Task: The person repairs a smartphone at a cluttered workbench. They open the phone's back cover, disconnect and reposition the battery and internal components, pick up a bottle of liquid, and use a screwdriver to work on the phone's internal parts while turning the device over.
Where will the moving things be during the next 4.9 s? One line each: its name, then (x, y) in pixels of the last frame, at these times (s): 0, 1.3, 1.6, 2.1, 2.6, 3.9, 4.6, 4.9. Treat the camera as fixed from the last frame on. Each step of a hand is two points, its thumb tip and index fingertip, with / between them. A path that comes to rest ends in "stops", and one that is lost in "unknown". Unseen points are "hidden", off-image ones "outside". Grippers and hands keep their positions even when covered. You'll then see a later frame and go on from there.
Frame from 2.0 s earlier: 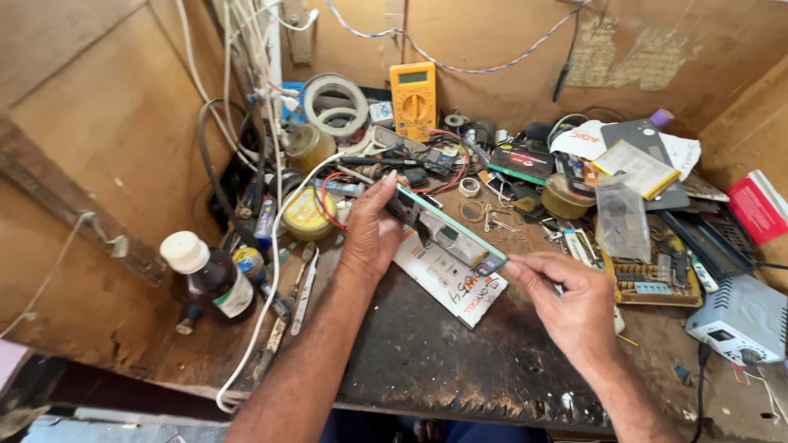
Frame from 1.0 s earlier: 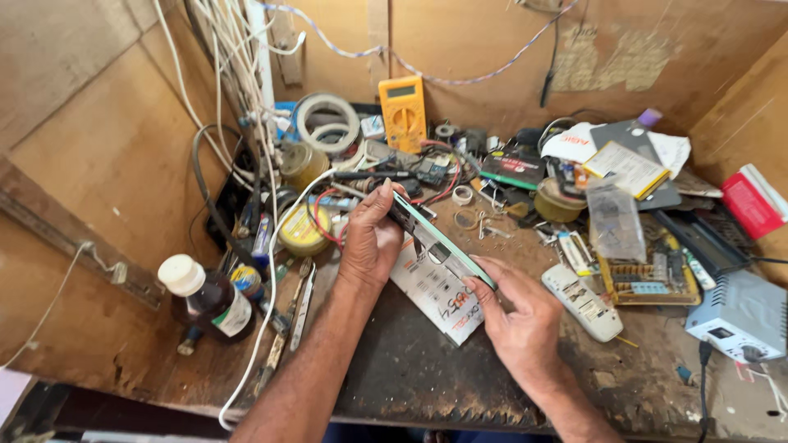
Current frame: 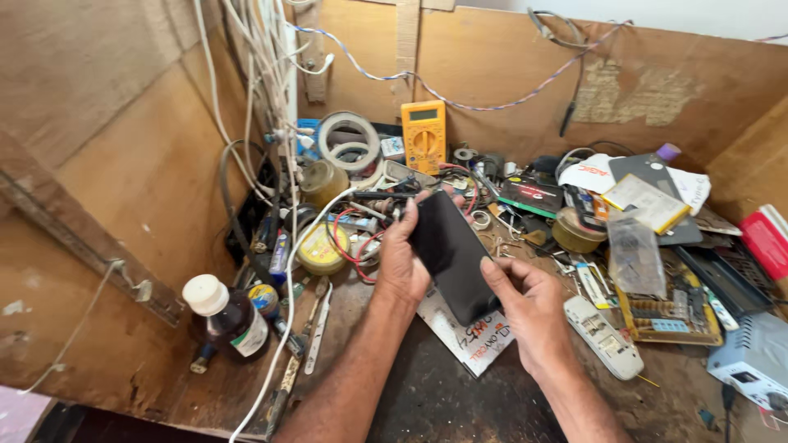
smartphone with open back: (453, 256) (459, 260) (462, 259) (474, 251) (477, 251) (460, 248) (469, 244) (472, 243)
left hand: (410, 201)/(429, 192) (426, 199)/(424, 204) (432, 198)/(432, 198) (410, 193)/(439, 193) (420, 200)/(443, 189) (408, 196)/(427, 183) (404, 195)/(432, 184) (416, 201)/(430, 186)
right hand: (484, 263)/(475, 264) (467, 236)/(464, 237) (498, 233)/(479, 238) (533, 230)/(503, 241) (526, 232)/(500, 243) (504, 250)/(483, 246) (511, 250)/(496, 240) (512, 250)/(496, 241)

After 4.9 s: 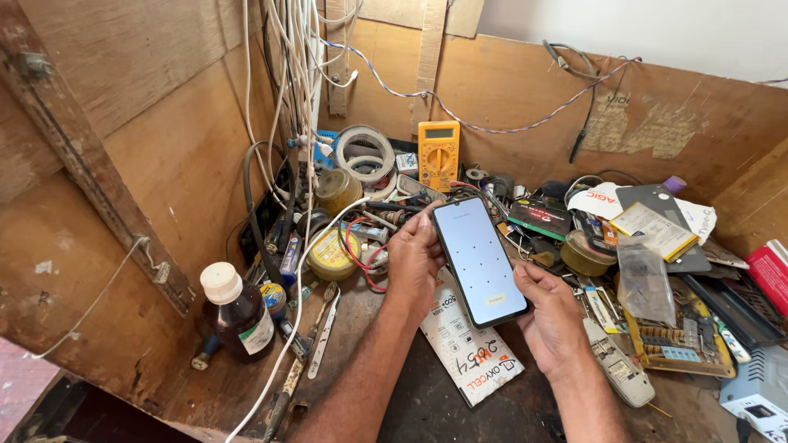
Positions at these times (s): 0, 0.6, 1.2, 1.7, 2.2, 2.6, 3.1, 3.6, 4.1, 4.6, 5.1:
smartphone with open back: (479, 262) (478, 261) (484, 264) (488, 263) (500, 252) (503, 246) (458, 244) (464, 248) (484, 272) (483, 278) (479, 279)
left hand: (425, 217)/(439, 204) (439, 219)/(446, 209) (430, 217)/(449, 223) (432, 216)/(450, 225) (465, 246)/(456, 219) (481, 258)/(471, 228) (430, 225)/(471, 233) (432, 235)/(458, 226) (454, 248)/(475, 246) (478, 280)/(476, 245) (454, 242)/(470, 243)
right hand: (519, 271)/(502, 262) (519, 268)/(503, 259) (526, 273)/(512, 264) (529, 271)/(516, 262) (536, 264)/(520, 254) (539, 257)/(524, 248) (479, 267)/(482, 249) (535, 258)/(513, 258) (508, 252)/(503, 261) (521, 260)/(510, 258) (509, 258)/(509, 256)

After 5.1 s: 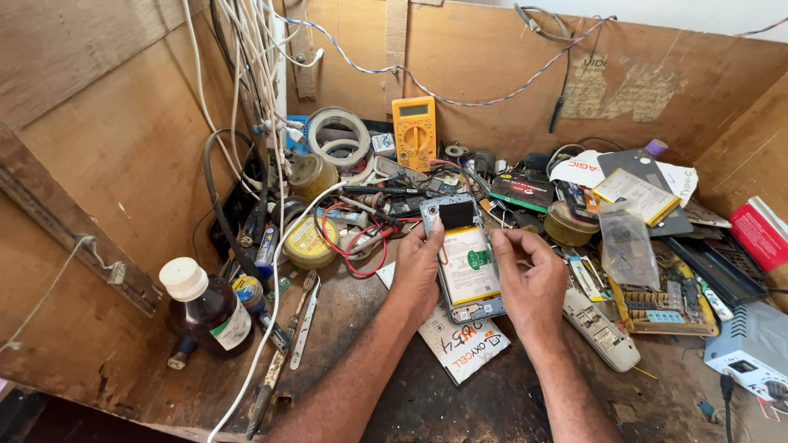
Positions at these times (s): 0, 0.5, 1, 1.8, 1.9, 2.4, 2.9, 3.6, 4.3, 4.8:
left hand: (438, 222)/(455, 222) (441, 224)/(457, 225) (443, 222)/(458, 224) (441, 223)/(456, 224) (440, 222)/(454, 222) (463, 233)/(458, 222) (462, 238)/(450, 221) (465, 241)/(451, 223) (431, 219)/(450, 219) (462, 236)/(454, 224)
right hand: (493, 233)/(494, 231) (486, 243)/(492, 241) (501, 240)/(509, 228) (485, 239)/(489, 238) (482, 239)/(490, 239) (471, 245)/(487, 241) (485, 244)/(482, 236) (471, 250)/(479, 240) stops

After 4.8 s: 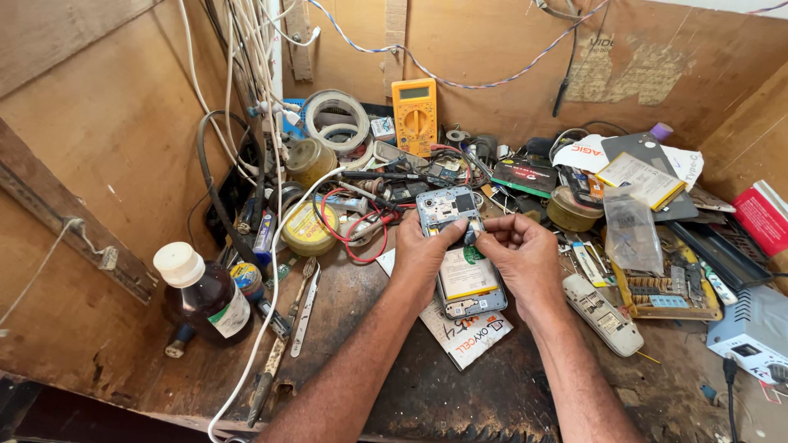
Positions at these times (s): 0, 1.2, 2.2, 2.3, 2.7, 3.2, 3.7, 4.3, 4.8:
smartphone with open back: (462, 252) (464, 252) (452, 245) (451, 245) (449, 242) (437, 214) (385, 180) (385, 183) (449, 263)
flat white Oxycell battery box: (456, 321) (456, 321) (456, 321) (456, 321) (456, 321) (456, 321) (441, 290) (458, 270) (449, 273)
left hand: (463, 222)/(455, 210) (472, 229)/(455, 205) (457, 223)/(439, 203) (455, 222)/(436, 203) (454, 221)/(437, 202) (440, 190)/(421, 169) (384, 154)/(364, 133) (386, 157)/(367, 140) (451, 238)/(427, 223)
right hand: (476, 237)/(481, 228) (483, 222)/(487, 225) (474, 255)/(478, 242) (471, 258)/(475, 244) (472, 252)/(473, 246) (498, 282)/(505, 268) (427, 333)/(481, 266) (471, 261)/(481, 257) (497, 259)/(501, 257)

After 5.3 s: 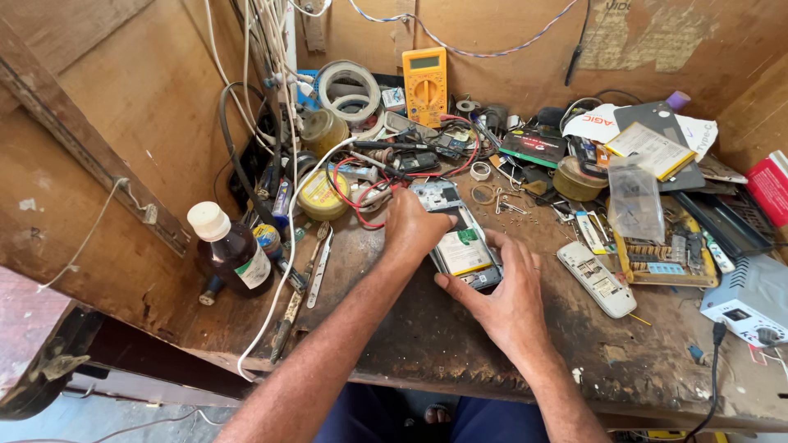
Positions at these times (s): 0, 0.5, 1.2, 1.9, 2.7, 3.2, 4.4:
smartphone with open back: (456, 236) (456, 236) (439, 241) (446, 237) stops
left hand: (453, 218)/(417, 202) (453, 225)/(404, 194) (447, 227)/(396, 194) (459, 255)/(425, 180) (466, 248)/(450, 193) (413, 228)/(422, 189) (472, 168)/(479, 135)
right hand: (442, 283)/(488, 238) (442, 292)/(480, 230) (438, 290)/(467, 253) (561, 239)/(563, 232) (497, 181)/(502, 174) (495, 193)/(503, 185) (736, 216)/(749, 210)

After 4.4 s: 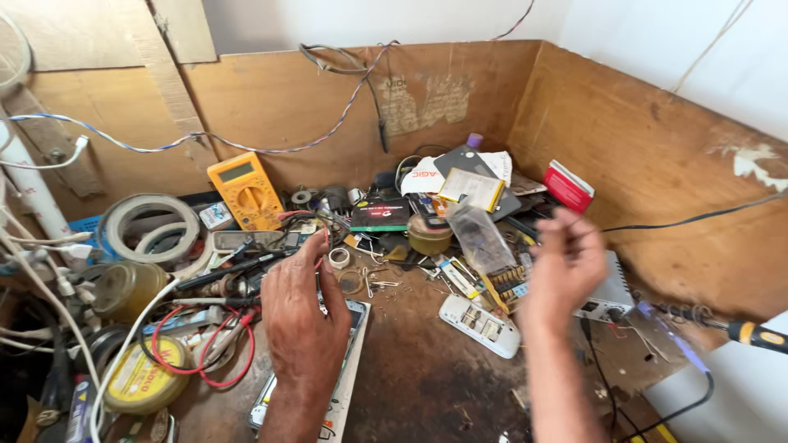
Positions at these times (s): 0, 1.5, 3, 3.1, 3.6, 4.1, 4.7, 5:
left hand: (327, 266)/(319, 234) (316, 274)/(310, 246) (358, 383)/(295, 340) (357, 385)/(298, 344) (339, 388)/(276, 330) (285, 403)/(219, 347) (306, 390)/(254, 342) (319, 379)/(269, 332)
right hand: (554, 221)/(559, 213) (357, 273)/(363, 268) (482, 233)/(485, 229) (465, 248)/(467, 243) (435, 267)/(438, 265) (525, 186)/(525, 185) (459, 244)/(462, 239) (418, 267)/(418, 258)

